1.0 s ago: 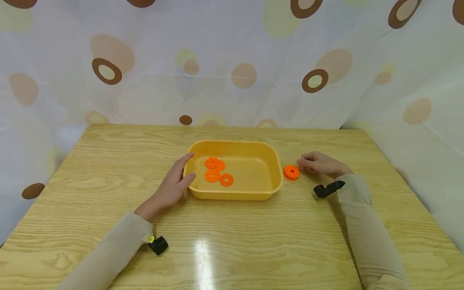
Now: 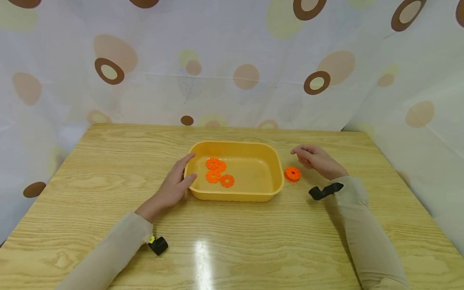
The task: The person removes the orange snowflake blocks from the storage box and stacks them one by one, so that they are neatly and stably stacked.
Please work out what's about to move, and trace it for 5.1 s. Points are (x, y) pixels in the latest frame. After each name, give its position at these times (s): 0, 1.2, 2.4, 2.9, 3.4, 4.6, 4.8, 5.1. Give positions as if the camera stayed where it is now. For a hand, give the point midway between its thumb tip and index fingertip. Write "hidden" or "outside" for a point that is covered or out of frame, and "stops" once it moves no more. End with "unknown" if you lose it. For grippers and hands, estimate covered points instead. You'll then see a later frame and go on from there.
right hand: (296, 152) (263, 137) (235, 157) (234, 169) (233, 175) (237, 180) (237, 179) (237, 175)

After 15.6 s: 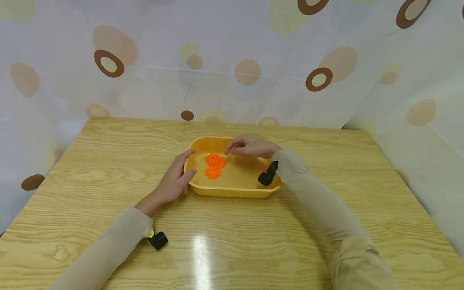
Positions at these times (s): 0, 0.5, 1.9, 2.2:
right hand: (233, 153) (224, 163) (221, 170) (223, 168)

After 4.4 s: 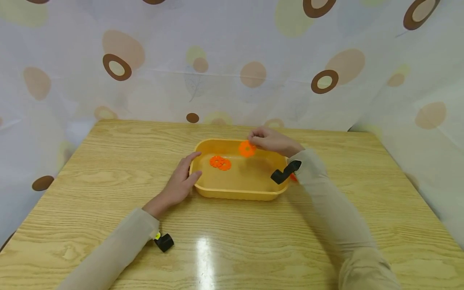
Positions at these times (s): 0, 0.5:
orange snowflake block: (247, 149) (260, 151)
right hand: (256, 143) (268, 146)

